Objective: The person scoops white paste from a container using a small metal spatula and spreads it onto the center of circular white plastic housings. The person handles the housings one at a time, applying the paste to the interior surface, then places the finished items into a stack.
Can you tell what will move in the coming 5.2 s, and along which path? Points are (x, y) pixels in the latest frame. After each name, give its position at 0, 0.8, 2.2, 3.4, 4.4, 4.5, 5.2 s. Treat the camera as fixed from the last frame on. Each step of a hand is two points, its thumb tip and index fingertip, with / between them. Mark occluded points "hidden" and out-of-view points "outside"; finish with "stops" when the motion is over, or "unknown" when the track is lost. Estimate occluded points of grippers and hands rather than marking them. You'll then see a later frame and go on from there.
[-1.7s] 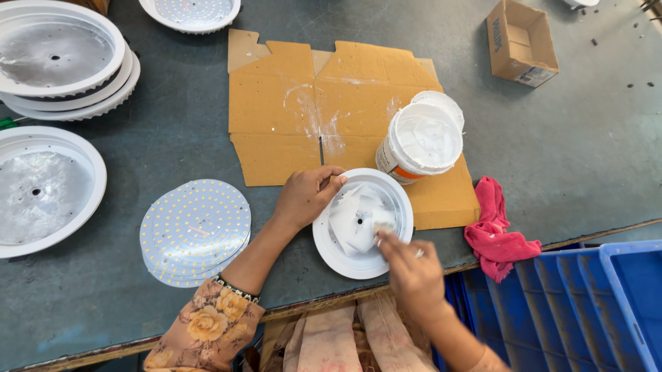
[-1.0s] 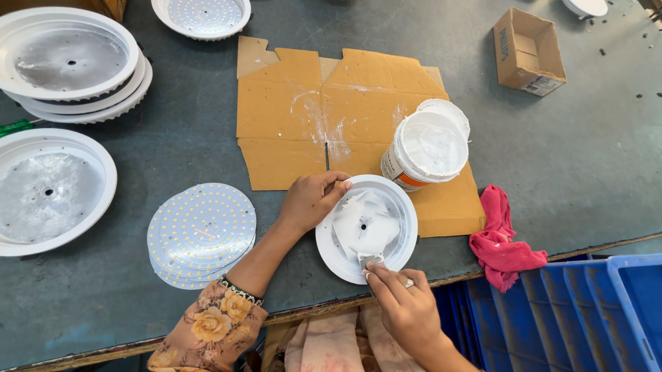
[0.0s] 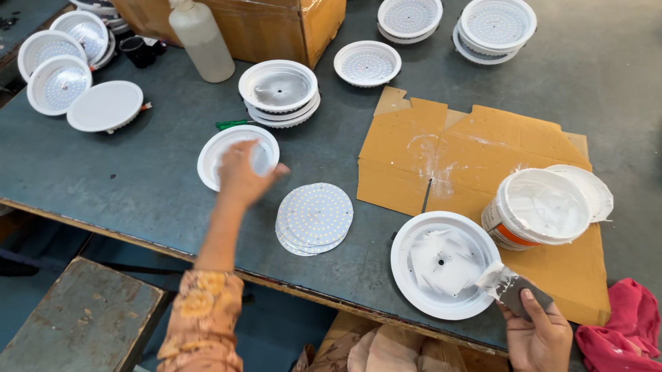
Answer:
small metal spatula: (512, 288) (467, 281) (448, 280) (570, 232) (492, 213) (463, 208) (577, 228)
round LED board: (317, 214) (387, 211) (435, 255) (421, 188) (454, 232) (449, 229) (443, 220)
left hand: (290, 174)/(261, 138) (347, 188)/(385, 164) (412, 241)/(451, 201) (388, 173)/(428, 143) (424, 203)/(469, 184) (423, 203)/(470, 183) (417, 206)/(461, 172)
right hand: (531, 296)/(523, 282) (477, 297)/(483, 281) (467, 316)/(460, 299) (584, 240)/(585, 227) (495, 232)/(495, 213) (473, 235)/(469, 216) (586, 238)/(587, 223)

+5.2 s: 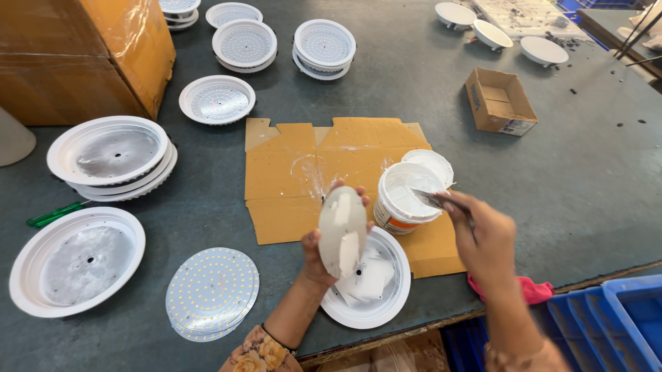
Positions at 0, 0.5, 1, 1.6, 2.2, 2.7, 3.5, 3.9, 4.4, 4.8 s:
small metal spatula: (437, 199) (413, 197) (442, 173) (447, 165) (389, 203) (386, 198) (369, 216) (355, 230) (355, 254) (399, 254)
round LED board: (342, 231) (337, 227) (354, 237) (354, 236) (357, 233) (362, 233) (359, 230) (351, 226) stops
left hand: (316, 231)/(342, 183) (310, 224)/(332, 179) (320, 217)/(349, 192) (321, 214)/(349, 192) (323, 211)/(352, 190) (339, 225)/(354, 185) (341, 219)/(348, 185) (331, 213)/(339, 189) (319, 211)/(337, 189) (311, 215)/(345, 183)
right hand: (444, 205)/(441, 194) (410, 196)/(408, 195) (449, 172)/(442, 163) (462, 169)/(458, 159) (406, 209)/(400, 197) (395, 202)/(389, 191) (376, 223)/(374, 209) (367, 241)/(359, 225) (374, 269)/(365, 254) (414, 266)/(408, 251)

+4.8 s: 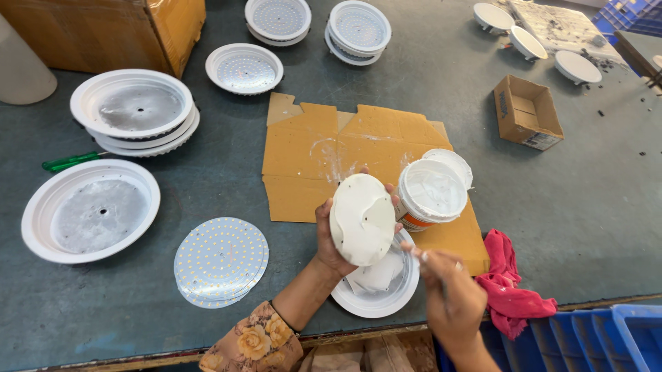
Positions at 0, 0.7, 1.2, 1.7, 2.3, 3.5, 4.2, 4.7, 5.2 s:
small metal spatula: (412, 251) (383, 245) (390, 217) (384, 246) (387, 245) (390, 230) (436, 279) (474, 293) (459, 268)
round white plastic housing: (374, 275) (374, 275) (374, 275) (374, 275) (374, 275) (374, 275) (374, 275) (374, 275) (347, 245)
round LED board: (362, 219) (356, 228) (364, 234) (357, 231) (361, 231) (369, 240) (357, 231) (365, 263) (343, 244)
left hand: (329, 200)/(366, 173) (319, 198)/(363, 180) (336, 207)/(381, 186) (327, 197)/(371, 184) (333, 206)/(372, 183) (344, 218)/(387, 192) (347, 230)/(372, 182) (361, 270)/(362, 221) (309, 222)/(295, 240)
right hand: (425, 266)/(422, 249) (395, 271)/(385, 258) (408, 241)/(407, 227) (406, 264)/(398, 255) (419, 265)/(410, 252) (411, 249)/(408, 235) (449, 294)/(448, 282) (487, 303)/(485, 291) (473, 270)/(469, 257)

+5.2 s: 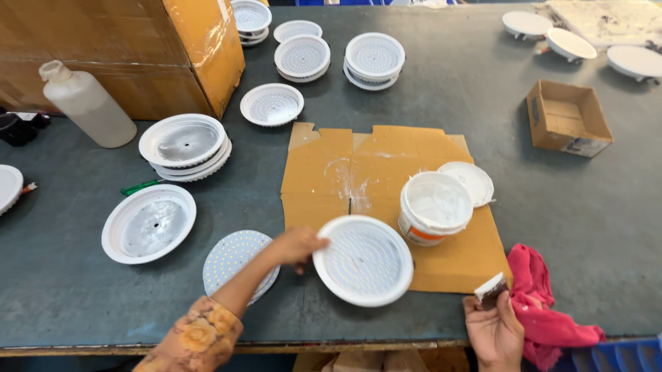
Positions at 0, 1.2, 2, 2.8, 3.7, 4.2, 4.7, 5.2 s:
small metal spatula: (492, 290) (469, 288) (421, 276) (388, 274) (407, 280) (372, 318) (396, 295) (377, 248)
round white plastic housing: (363, 260) (268, 100) stops
round LED board: (363, 260) (268, 101) stops
round white plastic housing: (182, 141) (207, 136) (378, 270) (383, 279) stops
left hand: (330, 238)/(318, 255) (219, 147)/(216, 143) (357, 227)/(347, 219) (370, 238)/(372, 233) (372, 238)/(374, 234) (371, 236)/(373, 233) (373, 235)/(374, 230) (370, 230)/(375, 229)
right hand: (509, 293)/(504, 278) (486, 297)/(482, 289) (423, 283)/(420, 268) (398, 298)/(384, 282) (425, 302)/(409, 286) (387, 333)/(376, 313) (405, 314)/(394, 295) (390, 252)/(379, 242)

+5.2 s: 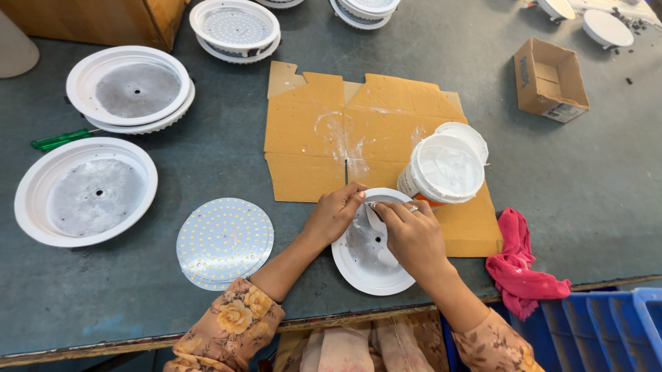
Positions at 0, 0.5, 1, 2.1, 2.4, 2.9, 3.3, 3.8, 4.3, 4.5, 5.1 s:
small metal spatula: (373, 213) (356, 241) (387, 272) (418, 266) (420, 237) (402, 232) (388, 229) (432, 243) (459, 240) (503, 224) (443, 171)
round white plastic housing: (379, 242) (382, 239) (378, 240) (353, 223) (359, 221) (371, 230) (380, 234) (379, 233) (393, 238) stops
round LED board: (224, 241) (224, 241) (224, 241) (224, 241) (224, 241) (224, 241) (224, 241) (224, 241) (229, 231) (228, 230) (316, 177)
left hand: (362, 193)/(365, 191) (361, 191)/(365, 190) (357, 190)/(361, 190) (314, 204)/(314, 197) (315, 233)/(312, 224) (338, 204)/(336, 194) (347, 210)/(344, 197) (333, 206)/(324, 192) (265, 249)/(229, 187) (257, 248)/(229, 188) (295, 163)/(305, 139)
right hand: (387, 217)/(377, 207) (362, 263)/(354, 246) (406, 294)/(390, 277) (425, 272)/(422, 257) (430, 240)/(422, 229) (393, 226)/(389, 213) (392, 252)/(387, 231) (430, 246)/(430, 231) (466, 245)/(470, 230) (513, 228)/(512, 214) (444, 172)/(439, 164)

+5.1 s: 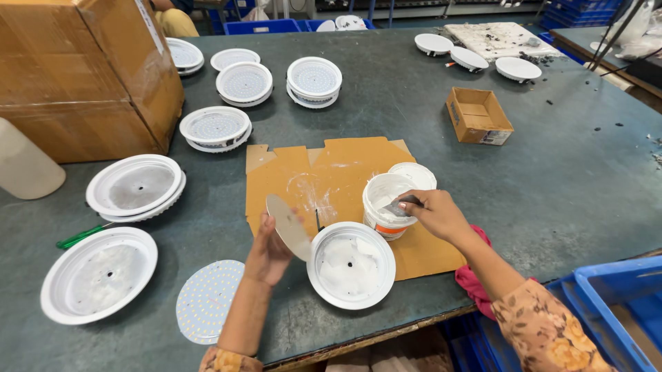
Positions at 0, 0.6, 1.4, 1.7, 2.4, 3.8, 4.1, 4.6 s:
small metal spatula: (402, 205) (394, 209) (363, 273) (352, 261) (353, 272) (382, 251) (370, 234) (364, 259)
round LED board: (289, 227) (334, 238) (318, 233) (334, 246) (333, 243) (346, 254) (352, 263) (347, 261)
left hand: (271, 220)/(280, 201) (296, 228)/(328, 210) (297, 249)/(307, 204) (319, 270)/(325, 208) (329, 268)/(317, 209) (336, 282)/(347, 214) (339, 291)/(357, 221) (326, 280)/(351, 221)
right hand: (403, 205)/(399, 199) (398, 211)/(393, 203) (384, 295)/(372, 279) (378, 272)/(367, 259) (380, 286)/(370, 272) (392, 263)/(386, 249) (385, 249)/(381, 236) (387, 274)/(381, 265)

